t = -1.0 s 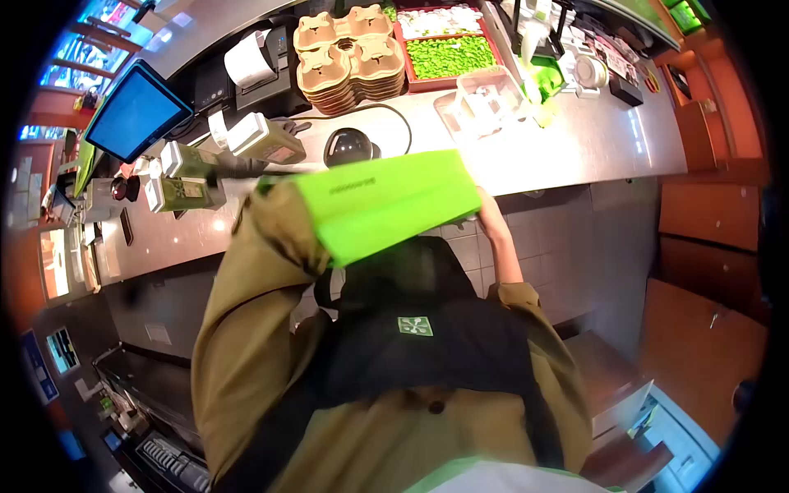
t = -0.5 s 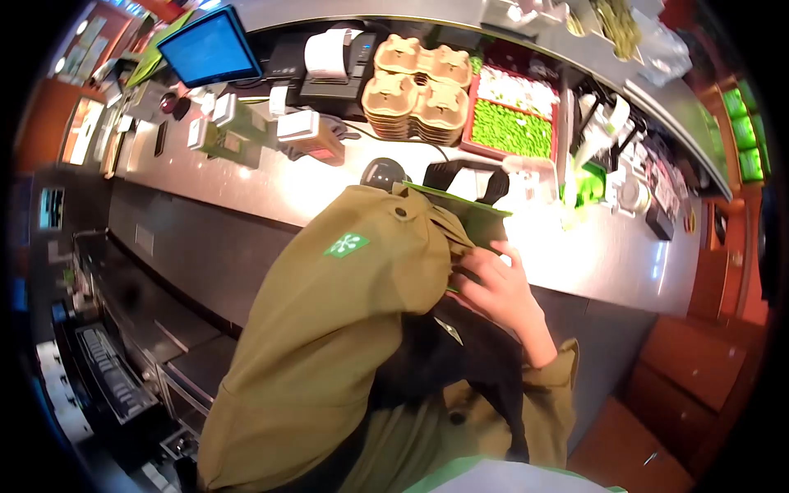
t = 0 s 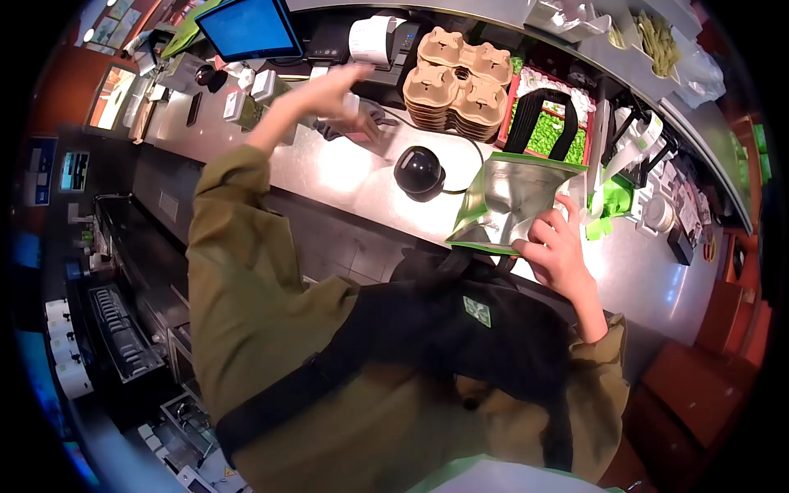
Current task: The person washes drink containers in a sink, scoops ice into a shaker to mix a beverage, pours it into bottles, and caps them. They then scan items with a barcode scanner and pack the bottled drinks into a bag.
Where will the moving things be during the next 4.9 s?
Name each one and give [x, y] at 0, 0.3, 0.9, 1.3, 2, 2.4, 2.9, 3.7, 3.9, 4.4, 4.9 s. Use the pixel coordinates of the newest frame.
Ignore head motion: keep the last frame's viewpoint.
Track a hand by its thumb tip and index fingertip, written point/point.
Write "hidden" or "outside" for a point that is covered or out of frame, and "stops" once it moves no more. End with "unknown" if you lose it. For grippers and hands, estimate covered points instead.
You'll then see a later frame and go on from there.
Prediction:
green insulated bag with black handles: [515, 201] [514, 192] [511, 202] [495, 213] [575, 244] [649, 275] [634, 261] [642, 260] [642, 260] hidden hidden
square bottle of green drink with white cap: [354, 121] [360, 111] [509, 144] [514, 212] [626, 114] [570, 196] [515, 234] [482, 222] [489, 226] [483, 219] [480, 218]
left hand: [359, 113]/[372, 71] [351, 102]/[356, 77] [502, 98]/[513, 57] [529, 216]/[545, 191] [610, 140]/[593, 97] [594, 180]/[606, 137] [512, 243]/[527, 222] [499, 236]/[494, 202] [508, 246]/[493, 201] [511, 241]/[505, 212] [510, 239]/[503, 211]
right hand: [526, 250]/[523, 248] [512, 245]/[516, 243] [522, 269]/[529, 264] [524, 257]/[533, 253] [587, 302]/[596, 298] [673, 332]/[674, 329] [664, 311]/[662, 299] [578, 223]/[572, 210] [491, 192]/[487, 182] [476, 176]/[482, 193] [471, 171]/[482, 190]

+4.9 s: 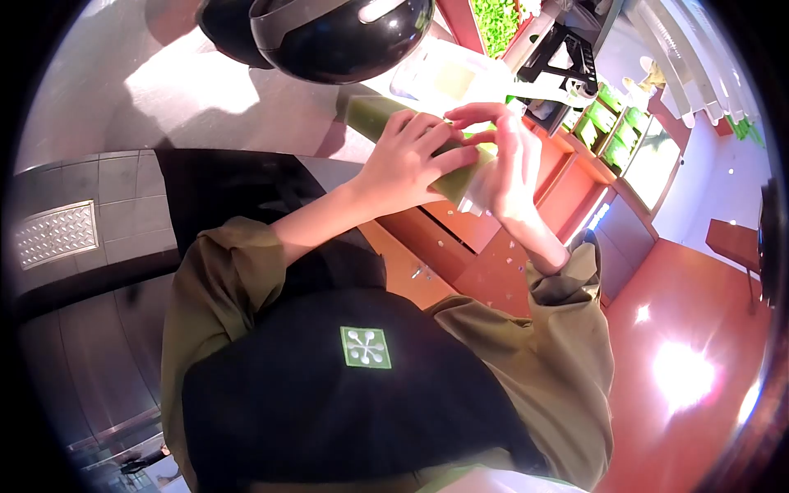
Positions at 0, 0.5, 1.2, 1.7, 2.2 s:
right hand: [510, 117]/[461, 115] [515, 144]/[470, 129] [439, 219]/[475, 164] [437, 209]/[474, 161] [435, 209]/[470, 157]

